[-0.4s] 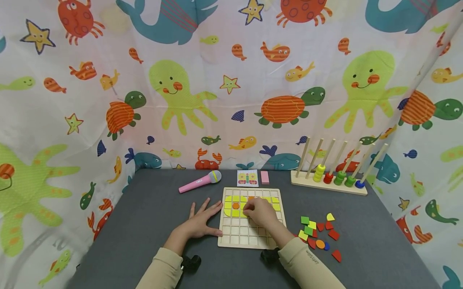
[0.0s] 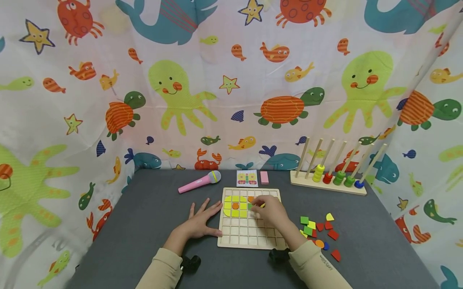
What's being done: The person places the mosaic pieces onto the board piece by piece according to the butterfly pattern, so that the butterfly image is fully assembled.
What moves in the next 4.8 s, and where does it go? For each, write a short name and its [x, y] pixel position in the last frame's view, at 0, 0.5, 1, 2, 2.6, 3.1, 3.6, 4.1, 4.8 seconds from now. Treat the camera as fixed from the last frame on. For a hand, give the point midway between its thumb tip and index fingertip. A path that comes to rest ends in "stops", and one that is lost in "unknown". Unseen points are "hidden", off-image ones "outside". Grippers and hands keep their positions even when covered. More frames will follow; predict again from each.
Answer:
green square tile: [305, 220] [305, 220] [304, 219] [304, 218] [303, 211] [284, 201] [263, 205] [254, 211] [251, 213]
right hand: [253, 207] [268, 206] [282, 208] [305, 219] [304, 212] [286, 201] [265, 203] [256, 207] [252, 211]

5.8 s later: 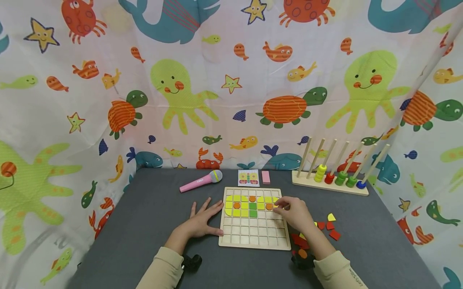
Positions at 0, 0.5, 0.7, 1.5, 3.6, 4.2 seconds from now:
yellow square tile: hidden hidden hidden [312, 224] [262, 214] [262, 214]
right hand: [275, 206] [293, 210] [299, 212] [314, 223] [262, 210] [269, 209]

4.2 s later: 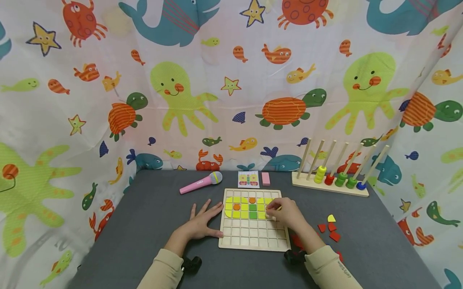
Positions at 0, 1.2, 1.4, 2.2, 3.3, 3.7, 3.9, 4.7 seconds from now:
yellow square tile: hidden [303, 237] [304, 236] [300, 226] [270, 215] stops
right hand: [268, 210] [302, 230] [304, 231] [303, 226] [273, 211] [272, 212] [277, 210] [324, 212]

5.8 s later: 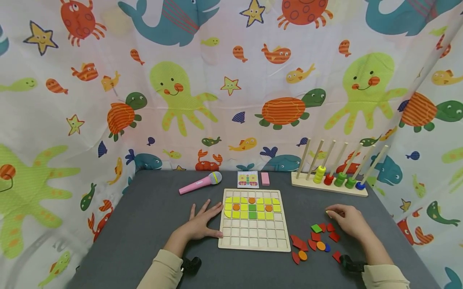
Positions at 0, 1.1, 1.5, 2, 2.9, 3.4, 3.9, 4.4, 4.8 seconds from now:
yellow quarter-circle tile: [330, 214] [278, 216] stops
red quarter-circle tile: [295, 239] [295, 239] [295, 239] [295, 239] [295, 239] [295, 239] [296, 236] [278, 215] [257, 212]
right hand: [326, 210] [280, 212] [279, 212] [292, 217] [301, 235] [298, 231] [296, 235] [278, 214] [260, 209]

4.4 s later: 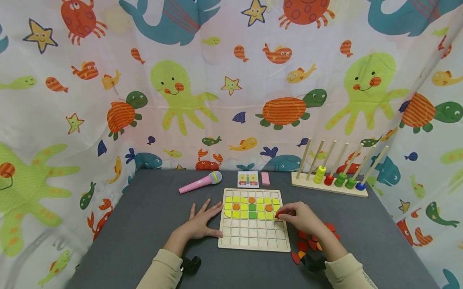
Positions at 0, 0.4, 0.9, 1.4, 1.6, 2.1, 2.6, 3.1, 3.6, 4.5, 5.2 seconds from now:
red quarter-circle tile: [278, 215] [257, 212] [240, 216] [227, 222] stops
red square tile: hidden hidden [303, 234] [303, 234] [303, 234] [303, 234] [303, 234] [301, 235] [303, 232] [241, 222] [235, 223]
right hand: [278, 214] [260, 209] [243, 213] [230, 219] [228, 219] [233, 216] [260, 218] [295, 229] [302, 231] [243, 220] [236, 219]

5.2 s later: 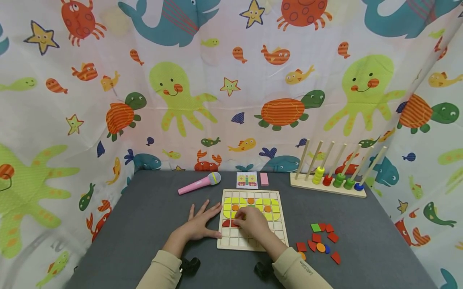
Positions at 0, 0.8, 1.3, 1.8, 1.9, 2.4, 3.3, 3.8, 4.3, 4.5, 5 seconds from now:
red square tile: [316, 238] [316, 238] [316, 238] [316, 237] [316, 237] [316, 237] [268, 217] [244, 222] stops
right hand: [235, 219] [240, 217] [267, 216] [298, 223] [303, 226] [316, 237] [271, 215] [246, 218] [244, 220] [247, 219] [268, 217]

